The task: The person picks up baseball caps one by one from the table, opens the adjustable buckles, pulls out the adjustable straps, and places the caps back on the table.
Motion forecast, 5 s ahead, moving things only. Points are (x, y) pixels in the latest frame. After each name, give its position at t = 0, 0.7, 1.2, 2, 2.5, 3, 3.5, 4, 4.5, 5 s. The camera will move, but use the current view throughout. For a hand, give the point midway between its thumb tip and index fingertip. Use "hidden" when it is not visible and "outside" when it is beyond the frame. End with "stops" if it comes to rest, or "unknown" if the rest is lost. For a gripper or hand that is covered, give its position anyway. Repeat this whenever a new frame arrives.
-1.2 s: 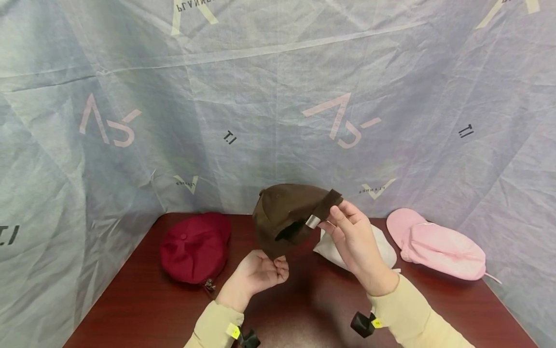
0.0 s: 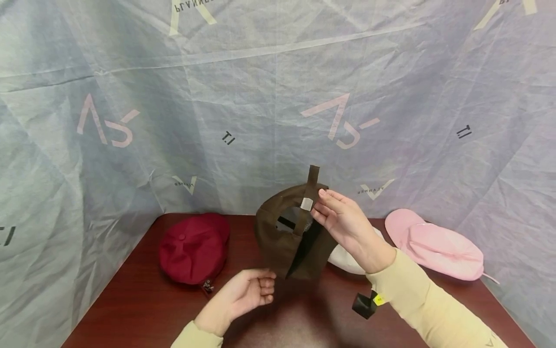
dark brown baseball cap: (293, 229) (294, 247) (290, 252) (290, 256) (290, 256) (293, 257) (291, 249) (297, 241) (289, 234) (283, 232)
left hand: (271, 274) (248, 213) (281, 189) (306, 195) (315, 213) (318, 219) (306, 205) (292, 224) (293, 240) (310, 244)
right hand: (319, 191) (315, 204) (310, 207) (308, 211) (309, 210) (311, 211) (313, 207) (315, 202) (312, 199) (308, 198)

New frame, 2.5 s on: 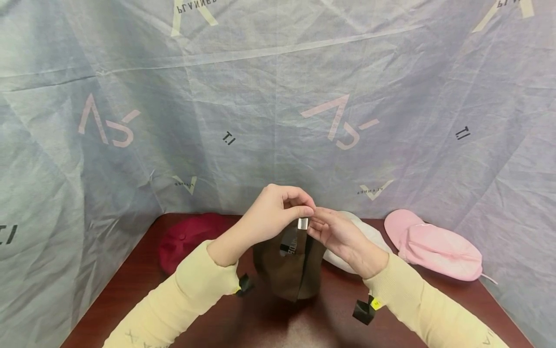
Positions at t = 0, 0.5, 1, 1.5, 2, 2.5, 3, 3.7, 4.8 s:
dark brown baseball cap: (289, 255) (293, 256) (291, 248) (297, 241) (288, 233) (283, 231) (280, 229) stops
left hand: (315, 212) (318, 218) (306, 204) (292, 223) (293, 239) (310, 243) (289, 231) (285, 228) (282, 232)
right hand: (309, 210) (311, 211) (313, 207) (314, 202) (312, 199) (308, 198) stops

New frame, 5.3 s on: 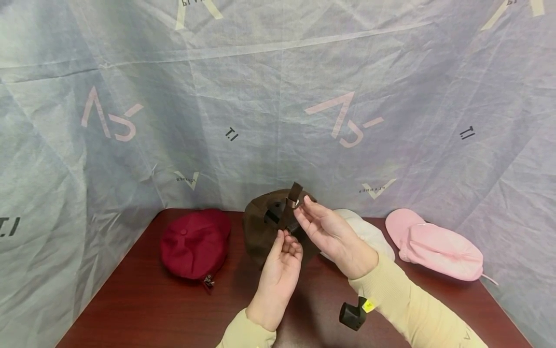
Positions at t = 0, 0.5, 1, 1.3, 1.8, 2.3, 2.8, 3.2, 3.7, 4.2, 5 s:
dark brown baseball cap: (277, 227) (279, 227) (278, 227) (277, 228) (282, 227) (285, 229) (287, 231) (284, 230) (269, 215) (265, 220) (271, 233)
left hand: (282, 231) (284, 235) (279, 237) (278, 240) (278, 245) (287, 267) (280, 280) (284, 274) (260, 257) (242, 247) (233, 229)
right hand: (307, 198) (309, 195) (310, 196) (309, 196) (311, 190) (311, 186) (313, 183) (313, 186) (311, 193) (311, 212) (317, 250)

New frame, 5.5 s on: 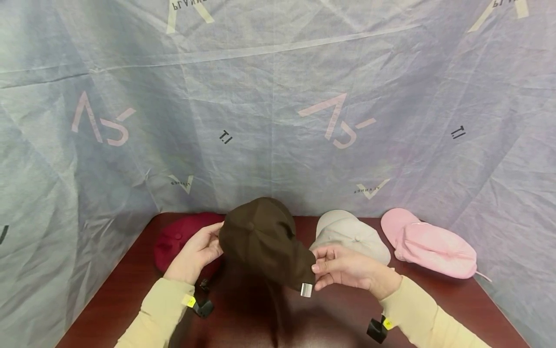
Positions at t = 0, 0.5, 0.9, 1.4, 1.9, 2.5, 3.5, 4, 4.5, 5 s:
dark brown baseball cap: (263, 242) (262, 237) (262, 233) (267, 233) (269, 240) (266, 246) (259, 250) stops
left hand: (227, 222) (224, 212) (228, 205) (236, 210) (238, 223) (237, 231) unknown
right hand: (313, 270) (307, 266) (298, 237) (298, 228) (300, 232) (295, 237) (285, 240) (282, 240) (284, 240) (291, 236)

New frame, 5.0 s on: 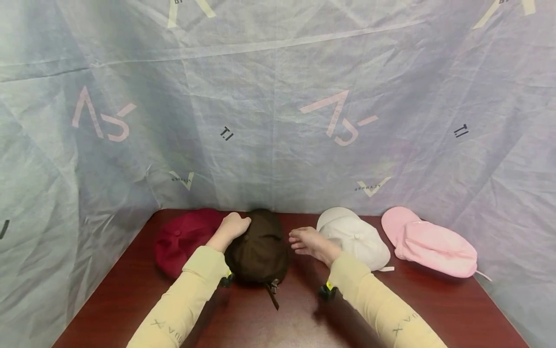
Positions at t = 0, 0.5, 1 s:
left hand: (244, 221) (263, 214) (290, 219)
right hand: (292, 233) (306, 224) (337, 221)

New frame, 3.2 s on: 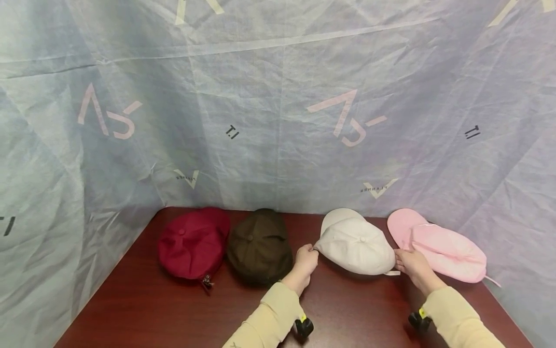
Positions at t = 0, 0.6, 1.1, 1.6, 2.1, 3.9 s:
white baseball cap: (356, 243) (355, 245) (358, 239) (361, 229) (360, 221) (362, 218)
left hand: (315, 249) (317, 249) (322, 246) (328, 239) (327, 233) (323, 234)
right hand: (396, 252) (392, 253) (398, 248) (400, 241) (401, 238) unknown

